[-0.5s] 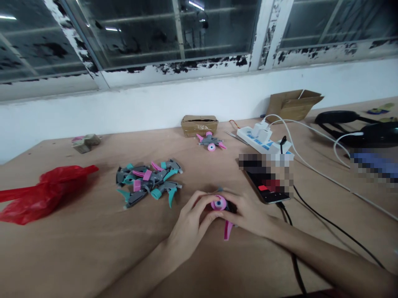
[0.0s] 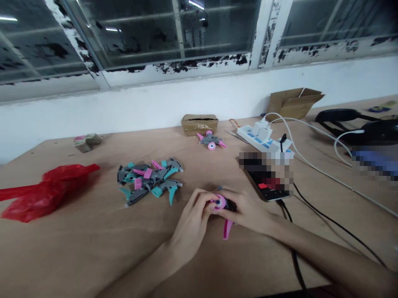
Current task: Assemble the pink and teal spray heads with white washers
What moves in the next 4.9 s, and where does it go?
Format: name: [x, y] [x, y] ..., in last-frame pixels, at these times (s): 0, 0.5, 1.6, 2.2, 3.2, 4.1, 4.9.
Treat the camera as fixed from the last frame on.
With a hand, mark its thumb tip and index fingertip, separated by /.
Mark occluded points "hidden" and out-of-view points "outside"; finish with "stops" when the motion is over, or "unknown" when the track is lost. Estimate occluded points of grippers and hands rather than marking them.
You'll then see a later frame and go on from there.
pink and grey spray head: [226, 209] [226, 211] [226, 202] [226, 210] [226, 215] stops
white washer: [220, 201] [218, 204] [210, 201] [214, 204] [217, 208] [219, 211] [215, 209]
left hand: [213, 204]/[220, 204] [213, 206]/[216, 209] [205, 201]/[211, 203] [208, 206]/[212, 205] [214, 213]/[216, 211] [217, 214]/[218, 215] [213, 212]/[213, 215]
right hand: [215, 211]/[212, 204] [216, 213]/[213, 208] [216, 205]/[212, 192] [213, 215]/[210, 201] [213, 218]/[212, 211] [215, 220]/[210, 208] [213, 219]/[211, 207]

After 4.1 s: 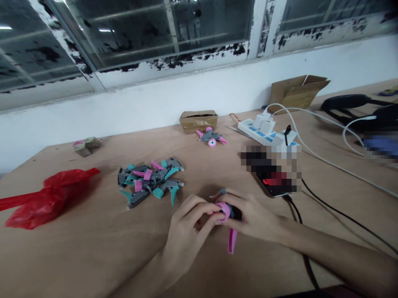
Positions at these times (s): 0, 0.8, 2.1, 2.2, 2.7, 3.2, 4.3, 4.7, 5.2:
pink and grey spray head: [231, 218] [228, 215] [228, 217] [228, 216] [177, 179] [193, 179] stops
pink and grey spray head: [213, 139] [213, 139] [213, 139] [213, 139] [213, 139] [213, 139] [229, 197] [230, 206] [231, 205]
white washer: [212, 143] [212, 143] [212, 143] [212, 143] [212, 143] [212, 143] [224, 195] [229, 199] [229, 199]
left hand: [220, 214]/[221, 215] [215, 212]/[216, 215] [222, 219]/[223, 214] [220, 219]/[221, 213] [174, 176]/[172, 167] [208, 149]/[203, 143] [229, 205]/[222, 194] [224, 205]/[230, 201] [222, 203]/[230, 200]
right hand: [219, 220]/[212, 208] [217, 218]/[214, 206] [218, 224]/[214, 206] [218, 223]/[212, 203] [223, 202]/[220, 167] [216, 204]/[213, 181] [220, 202]/[214, 190] [222, 208]/[217, 200] [225, 206]/[219, 198]

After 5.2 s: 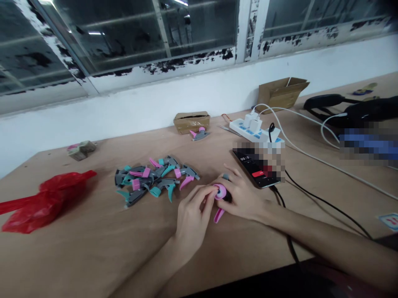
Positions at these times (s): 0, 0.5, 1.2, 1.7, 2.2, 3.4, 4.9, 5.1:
pink and grey spray head: [223, 197] [222, 198] [225, 197] [223, 185] [220, 191] [221, 200] [221, 199] [222, 196]
white washer: [220, 191] [220, 193] [215, 190] [212, 188] [211, 185] [214, 193] [216, 190] [216, 190]
left hand: [214, 195]/[220, 192] [214, 193]/[218, 193] [217, 199]/[219, 202] [209, 191]/[210, 190] [206, 185]/[210, 184] [212, 196]/[214, 194] [214, 193]/[217, 191] [213, 192]/[216, 190]
right hand: [217, 198]/[212, 192] [217, 199]/[215, 194] [213, 199]/[219, 193] [221, 187]/[217, 177] [214, 193]/[215, 185] [213, 202]/[209, 188] [212, 199]/[208, 186] [212, 197]/[210, 186]

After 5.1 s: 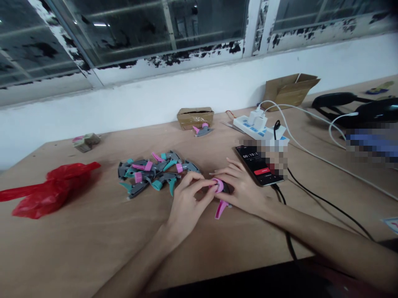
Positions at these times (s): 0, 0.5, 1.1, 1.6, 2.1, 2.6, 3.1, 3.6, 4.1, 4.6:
pink and grey spray head: [222, 192] [221, 192] [221, 189] [220, 192] [219, 186] [222, 182] [216, 186] [203, 172] [205, 168] [205, 168]
pink and grey spray head: [202, 131] [202, 131] [202, 131] [202, 131] [202, 128] [200, 131] [172, 219] [168, 218] [198, 195] [206, 199]
white washer: [216, 185] [217, 186] [218, 183] [216, 183] [215, 179] [218, 174] [207, 183] hidden hidden hidden
white washer: hidden hidden hidden hidden hidden hidden hidden [177, 209] [204, 191] [203, 199]
left hand: [213, 187]/[217, 185] [204, 187]/[214, 184] [219, 197]/[223, 189] [215, 189]/[218, 188] [203, 133]/[198, 127] [205, 136]/[199, 131] [183, 224]/[179, 210] [175, 218]/[176, 219] [197, 203]/[197, 187] [198, 202]/[203, 200]
right hand: [213, 192]/[211, 182] [212, 193]/[213, 184] [215, 188]/[214, 184] [210, 193]/[216, 187] [207, 190]/[213, 182] [208, 185]/[212, 176] [202, 191]/[207, 183] [186, 174]/[186, 162] [205, 196]/[192, 185] [207, 202]/[201, 197]

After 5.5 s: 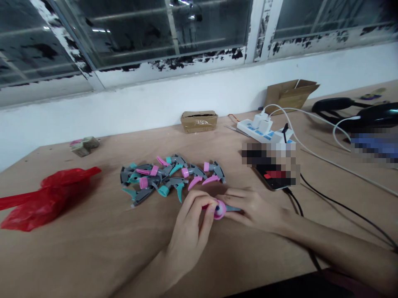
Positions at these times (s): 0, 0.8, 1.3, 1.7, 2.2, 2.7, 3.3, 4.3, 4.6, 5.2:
pink and grey spray head: [223, 209] [226, 207] [225, 209] [226, 209] [227, 207] [229, 211] [232, 208] [224, 205] [226, 198] [226, 195]
white washer: [218, 209] [219, 206] [218, 208] [218, 210] [221, 208] [221, 214] hidden [201, 173] [190, 175] [201, 185]
left hand: [212, 208]/[218, 210] [208, 207]/[222, 206] [209, 205]/[220, 208] [208, 209]/[219, 212] [214, 211]/[219, 205] [221, 216]/[230, 212] [216, 215]/[231, 208] [197, 179]/[201, 180] [185, 174]/[186, 177] [200, 193]/[206, 180]
right hand: [222, 214]/[212, 203] [225, 212]/[215, 201] [224, 213]/[214, 202] [225, 213]/[215, 205] [225, 214]/[215, 205] [226, 215]/[225, 211] [227, 212]/[223, 206] [224, 211]/[222, 204] [225, 207]/[222, 196] [227, 189]/[220, 182]

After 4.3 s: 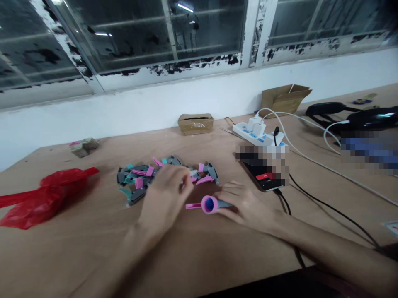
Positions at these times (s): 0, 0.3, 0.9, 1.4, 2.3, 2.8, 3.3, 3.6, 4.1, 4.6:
pink and grey spray head: [212, 204] [215, 198] [217, 194] [218, 203] [224, 199] [216, 212] [219, 218] stops
white washer: [193, 174] [183, 175] [194, 186] [199, 198] [200, 192] [202, 197] [213, 209] stops
left hand: [188, 180]/[193, 181] [177, 175]/[179, 178] [192, 193]/[199, 181] [204, 204]/[206, 194] [198, 198]/[202, 190] [197, 200]/[203, 199] [207, 216]/[218, 214] [208, 217]/[220, 213] [211, 232]/[219, 218] [214, 231]/[218, 219]
right hand: [215, 211]/[213, 204] [215, 207]/[213, 197] [218, 189]/[212, 183] [212, 195]/[203, 203] [213, 206]/[211, 183] [211, 225]/[202, 207] [214, 227]/[212, 207] stops

